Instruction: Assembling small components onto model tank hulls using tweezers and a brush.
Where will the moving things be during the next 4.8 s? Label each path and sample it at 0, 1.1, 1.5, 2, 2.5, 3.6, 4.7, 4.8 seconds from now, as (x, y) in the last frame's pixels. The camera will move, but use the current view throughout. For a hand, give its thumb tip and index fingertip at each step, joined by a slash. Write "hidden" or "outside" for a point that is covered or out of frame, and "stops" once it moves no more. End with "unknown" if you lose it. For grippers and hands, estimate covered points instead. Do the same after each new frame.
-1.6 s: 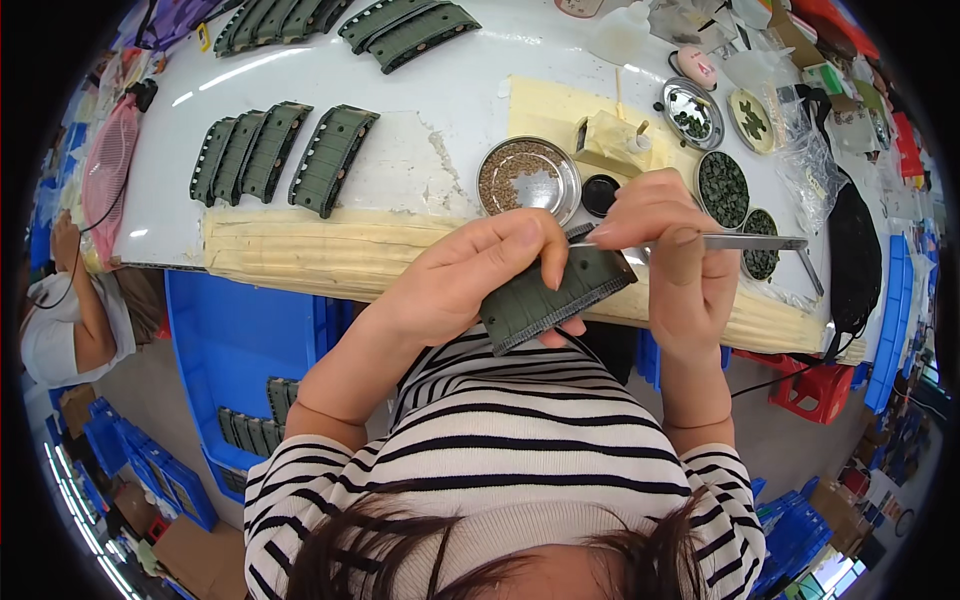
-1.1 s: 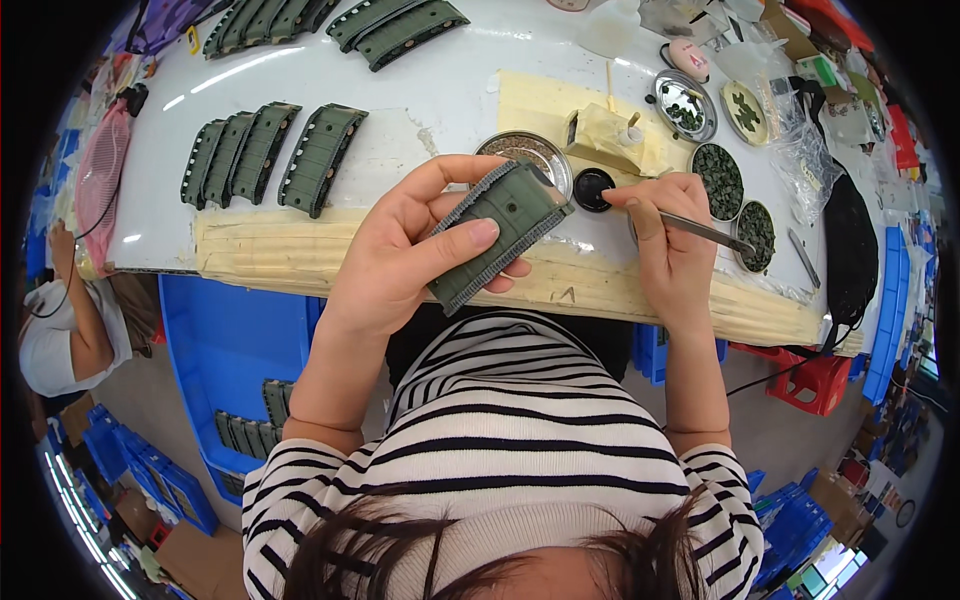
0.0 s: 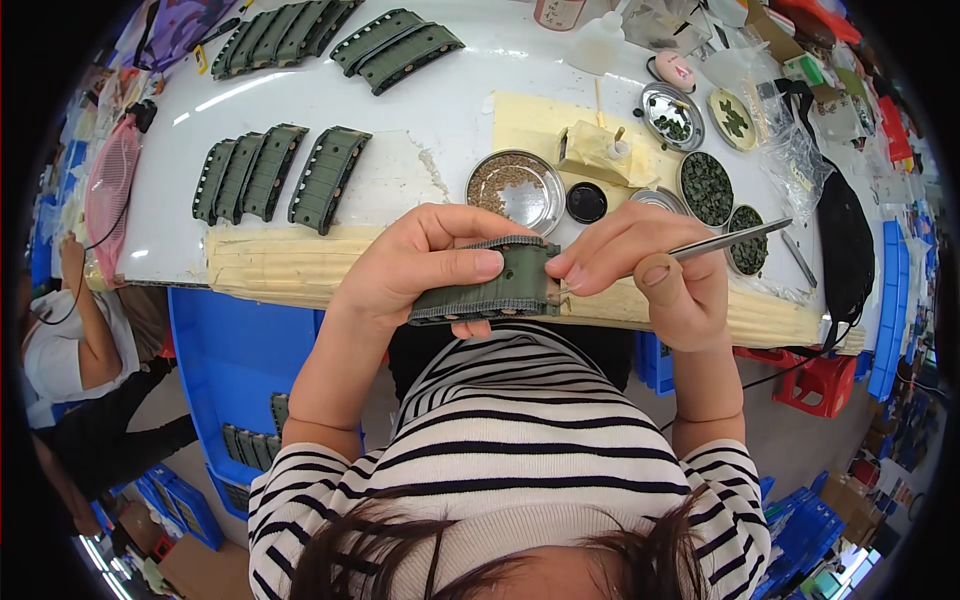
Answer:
green model tank hull: (487, 282) (485, 280) (502, 231) (527, 243) stops
metal tweezers: (690, 250) (680, 287) (726, 258) (707, 245) (700, 244) (694, 244) (740, 214) (731, 214)
left hand: (491, 259)/(526, 240) (489, 262)/(520, 239) (505, 254)/(483, 188) (526, 267)/(496, 212) (524, 268)/(494, 214) (523, 265)/(494, 214) (517, 247)/(524, 193) (518, 249)/(523, 196)
right hand: (625, 263)/(585, 287) (629, 303)/(576, 298) (663, 259)/(640, 224) (638, 235)/(614, 212) (622, 232)/(603, 217) (610, 231)/(595, 216) (728, 207)/(733, 191) (722, 211)/(724, 196)

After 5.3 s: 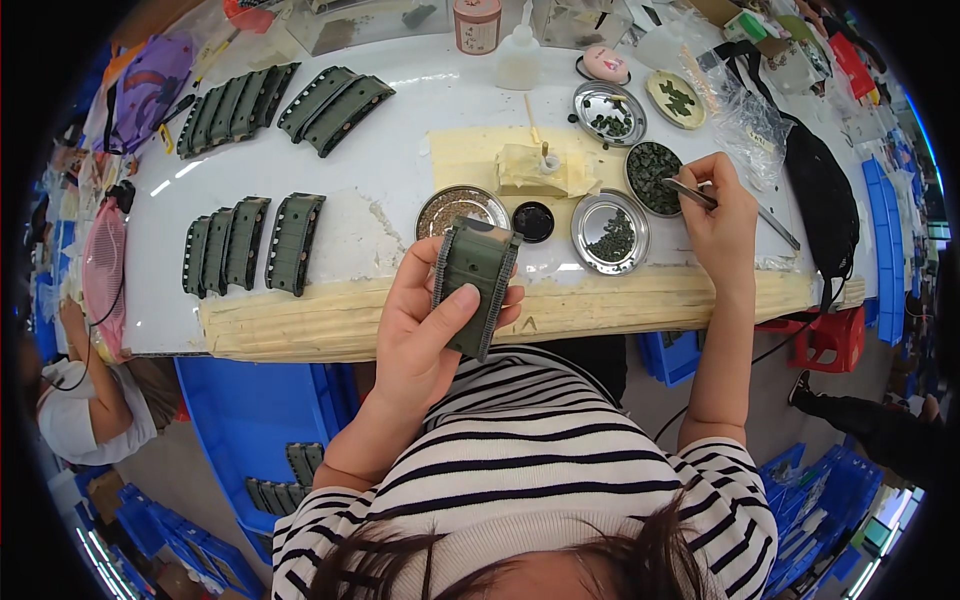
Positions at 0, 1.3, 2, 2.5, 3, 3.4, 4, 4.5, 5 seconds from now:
metal tweezers: (689, 190) (564, 323) (542, 347) (723, 229) (753, 245) (786, 234) (634, 246) (618, 267) (546, 342)
left hand: (469, 289)/(464, 243) (491, 312)/(463, 271) (495, 310)/(462, 278) (470, 288)/(449, 255) (479, 285)/(463, 249) (482, 289)/(469, 257) (481, 296)/(459, 263) (488, 301)/(460, 264) (505, 300)/(484, 267)
right hand: (685, 184)/(690, 179) (544, 252)/(546, 235) (554, 279)/(536, 240) (695, 206)/(698, 195) (739, 252)/(741, 255) (766, 218)/(765, 214) (540, 259)/(532, 237) (530, 245)/(511, 218) (528, 279)/(518, 230)

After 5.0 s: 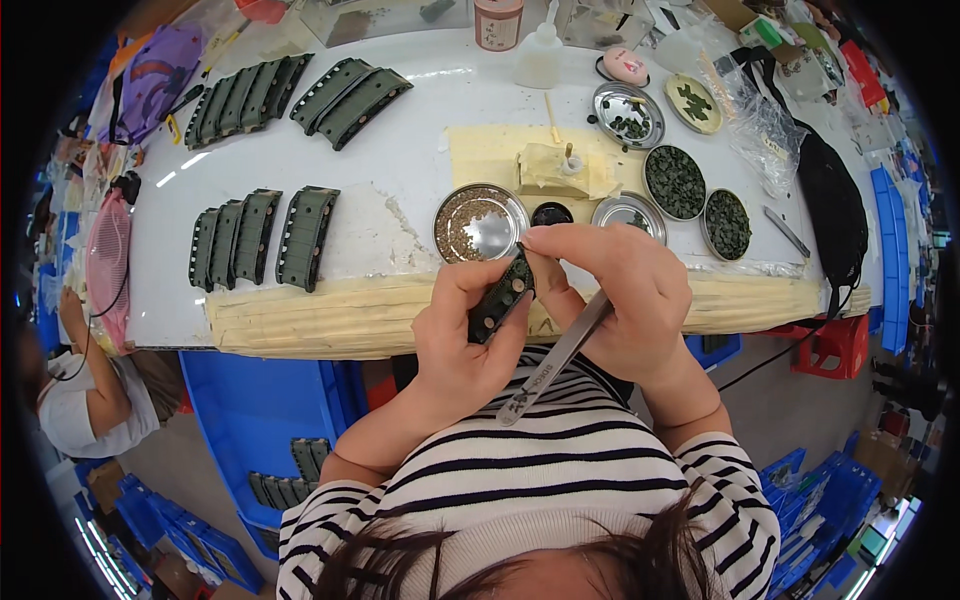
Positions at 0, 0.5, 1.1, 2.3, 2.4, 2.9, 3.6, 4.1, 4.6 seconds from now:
green model tank hull: (502, 297) (506, 296) (510, 294) (507, 272) (495, 270) (508, 292) (503, 296) (494, 305) (497, 312)
metal tweezers: (567, 345) (558, 353) (561, 365) (730, 279) (719, 261) (671, 231) (640, 201) (705, 240) (636, 243)
thin glue brush with wooden handle: (570, 151) (570, 151) (570, 151) (570, 151) (570, 151) (570, 151) (570, 151) (622, 182) (564, 224)
left hand: (523, 301)/(502, 266) (519, 303)/(506, 256) (528, 300)/(507, 257) (510, 291)/(490, 246) (503, 289)/(492, 236) (433, 243)/(538, 241) (437, 241)/(537, 241) (454, 231)/(539, 242) (457, 233)/(545, 249)
right hand: (549, 281)/(544, 232) (561, 289)/(547, 240) (554, 289)/(540, 252) (763, 260)/(639, 212) (773, 244)/(644, 221) (611, 197)/(603, 189) (596, 159)/(599, 137) (615, 191)/(627, 167) (569, 220)/(562, 209)

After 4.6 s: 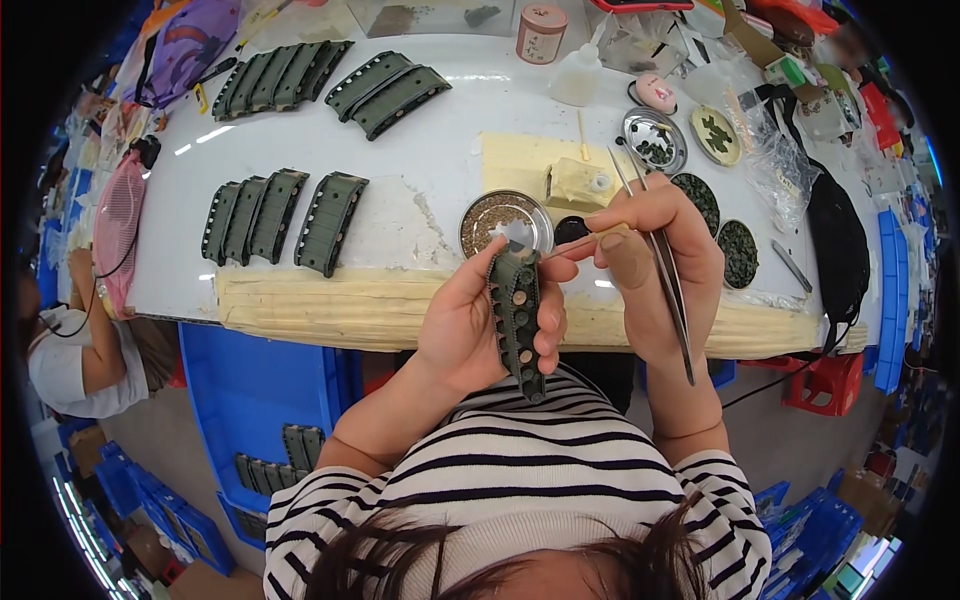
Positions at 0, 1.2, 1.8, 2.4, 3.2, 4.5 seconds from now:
green model tank hull: (518, 315) (513, 302) (515, 284) (525, 292) (507, 256) (416, 245)
metal tweezers: (660, 262) (675, 237) (686, 270) (645, 265) (642, 232) (674, 294)
thin glue brush with wooden handle: (597, 237) (627, 171) (627, 239) (584, 248) (602, 170) (600, 169)
left hand: (485, 235)/(571, 260) (456, 228)/(556, 233) (506, 305)/(540, 227) (502, 307)/(552, 238) (506, 281)/(509, 242) (462, 269)/(420, 215)
right hand: (600, 234)/(596, 223) (631, 171)/(644, 170) (620, 232)/(627, 210) (586, 228)/(588, 227) (613, 170)/(625, 161) (605, 289)/(631, 231)

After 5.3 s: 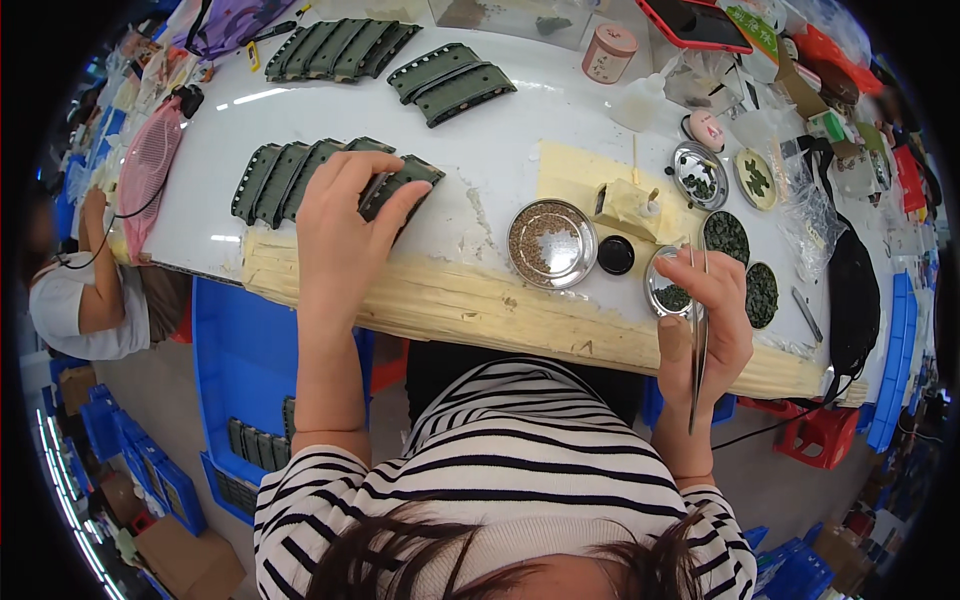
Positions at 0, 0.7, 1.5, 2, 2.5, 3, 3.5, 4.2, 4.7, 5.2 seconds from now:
green model tank hull: (466, 93) (475, 113) (548, 287) (498, 281) (523, 292) (546, 286) (552, 288) (555, 294) stops
metal tweezers: (698, 333) (698, 343) (650, 339) (709, 295) (731, 293) (697, 368) (676, 374) (664, 381) stops
left hand: (407, 182)/(389, 161) (459, 140)/(445, 122) (528, 291)/(553, 226) (499, 256)/(507, 233) (553, 282)/(546, 265) (595, 276)/(588, 258) (585, 264)/(583, 248) (580, 263)/(582, 252) (580, 266)/(583, 258) (578, 267)/(585, 260)
right hand: (644, 308)/(667, 266) (643, 318)/(666, 291) (563, 350)/(629, 324) (687, 282)/(696, 261) (701, 273)/(698, 272) (631, 343)/(649, 303) (616, 362)/(626, 306) (600, 369)/(612, 306) (605, 374)/(612, 305) (612, 385)/(616, 307)

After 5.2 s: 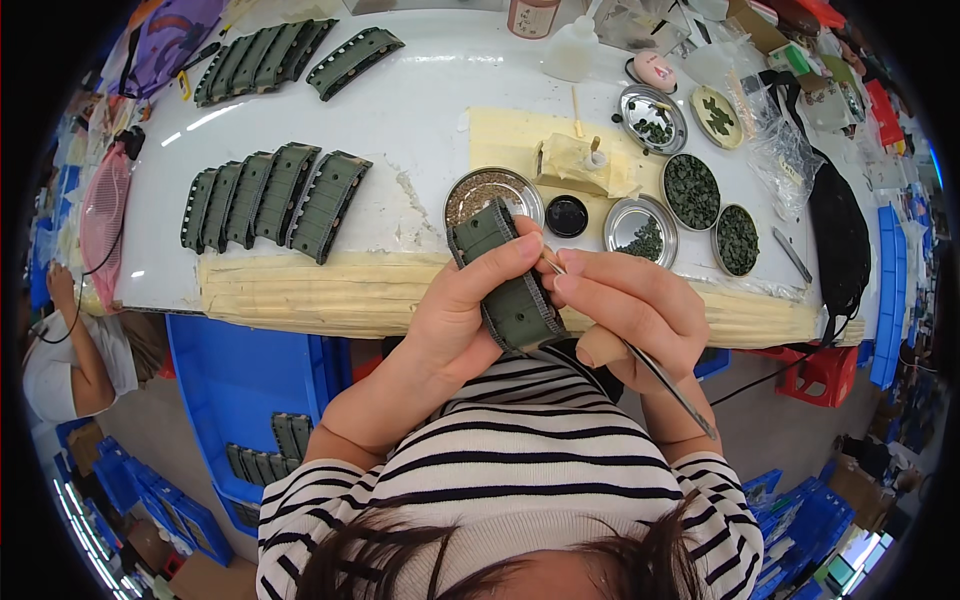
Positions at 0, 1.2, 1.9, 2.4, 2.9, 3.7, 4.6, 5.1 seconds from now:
green model tank hull: (506, 276) (438, 239) (467, 237) (465, 239) (464, 241) (474, 245) stops
metal tweezers: (634, 349) (660, 242) (670, 286) (659, 280) (653, 285) (662, 308) (668, 315) (663, 338)
left hand: (520, 238)/(531, 229) (376, 200)/(434, 181) (462, 231)/(466, 186) unknown
right hand: (570, 365)/(564, 277) (599, 222)/(595, 217) (606, 275)/(584, 255) (593, 265)/(574, 250) (582, 266)/(567, 251) (589, 291)/(576, 268) (586, 324)/(574, 277) (604, 340)/(577, 291)

